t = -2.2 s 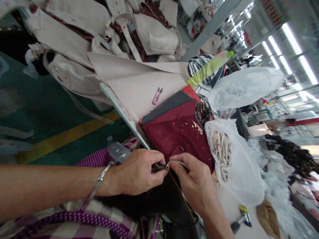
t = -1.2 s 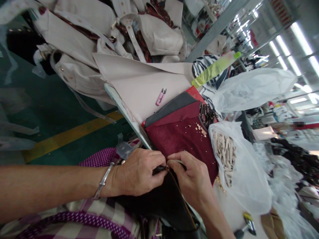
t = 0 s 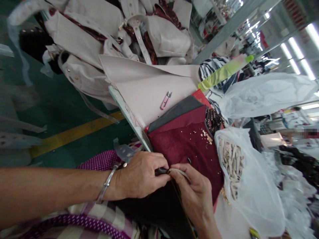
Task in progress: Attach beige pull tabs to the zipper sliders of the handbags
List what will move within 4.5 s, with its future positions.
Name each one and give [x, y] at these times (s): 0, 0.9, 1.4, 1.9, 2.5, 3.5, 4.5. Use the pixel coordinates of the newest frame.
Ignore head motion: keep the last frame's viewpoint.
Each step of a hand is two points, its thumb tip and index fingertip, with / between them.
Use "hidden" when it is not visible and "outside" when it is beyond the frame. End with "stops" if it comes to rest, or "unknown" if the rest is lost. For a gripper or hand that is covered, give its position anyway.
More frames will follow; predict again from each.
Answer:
dark brown leather handbag: [159, 212] [153, 211] [148, 189] [149, 207] [142, 228] [144, 228] [144, 223]
beige pull tab: [179, 172] [171, 158] [167, 152] [165, 152] [169, 161] [167, 160] [163, 157]
pink thread snips: [165, 101] [165, 101] [167, 99] [192, 103] [171, 202] [166, 199] [163, 194]
left hand: [168, 174]/[164, 174] [166, 172]/[157, 175] [160, 167]/[149, 174] [160, 167]/[147, 176] [166, 178]/[151, 188] [164, 178]/[151, 189] [161, 181]/[152, 191]
right hand: [172, 169]/[169, 170] [172, 171]/[165, 174] [164, 103]/[170, 99] [187, 110]/[181, 117] [180, 222]/[175, 201] [164, 219]/[169, 203] [163, 207]/[162, 206]

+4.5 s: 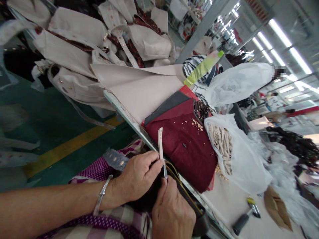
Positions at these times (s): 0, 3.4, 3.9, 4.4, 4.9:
dark brown leather handbag: [152, 194] hidden hidden hidden [143, 177]
pink thread snips: [165, 174] hidden [165, 94] stops

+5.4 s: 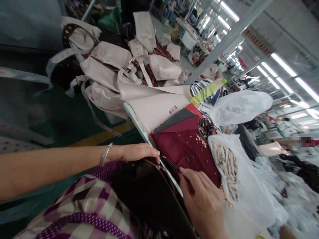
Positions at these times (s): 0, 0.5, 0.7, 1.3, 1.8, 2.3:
dark brown leather handbag: [150, 199] [149, 196] [148, 195] [149, 196] [155, 198] [172, 201]
dark brown pull tab: [171, 164] [167, 170] [168, 170] [167, 173] [181, 195] hidden
left hand: [163, 157]/[158, 167] [160, 167]/[155, 168] [158, 166]/[156, 167] [158, 166]/[156, 167] [158, 167]/[155, 169] [189, 163]/[196, 159]
right hand: [184, 175]/[180, 172] [184, 188]/[176, 179] [182, 191]/[173, 180] [182, 192]/[172, 183] [192, 208]/[186, 203] [195, 177]/[190, 187]

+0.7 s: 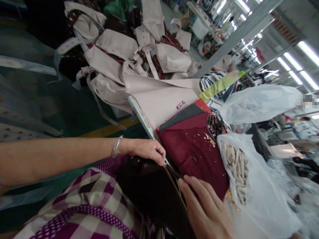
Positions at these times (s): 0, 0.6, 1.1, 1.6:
dark brown leather handbag: [152, 196] [153, 196] [159, 199] [179, 208]
dark brown pull tab: [173, 171] [173, 173] [186, 198] hidden
left hand: [163, 166]/[160, 166] [163, 165]/[161, 166] [163, 167]/[159, 168] [200, 168]/[208, 163]
right hand: [189, 196]/[179, 183] [188, 196]/[178, 185] [198, 213]/[192, 207] [204, 181]/[197, 191]

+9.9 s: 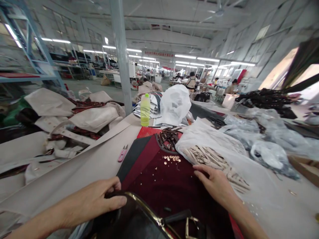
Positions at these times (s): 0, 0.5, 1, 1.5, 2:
dark brown leather handbag: [142, 222] [149, 238] outside outside outside
right hand: [196, 171]/[191, 169] [251, 201]/[244, 195] [186, 177]/[179, 175] [156, 169]/[156, 167] [155, 176]/[157, 179]

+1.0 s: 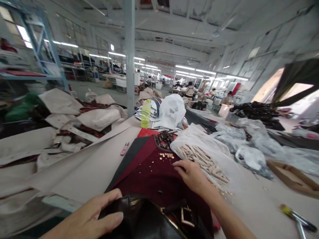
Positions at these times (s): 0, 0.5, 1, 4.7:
dark brown leather handbag: [152, 220] [132, 225] outside hidden
left hand: [120, 212]/[120, 202] [106, 231]/[106, 226] [103, 238]/[101, 233] unknown
right hand: [178, 168]/[173, 168] [154, 164]/[154, 163] [153, 166]/[155, 169] [160, 160]/[163, 161]

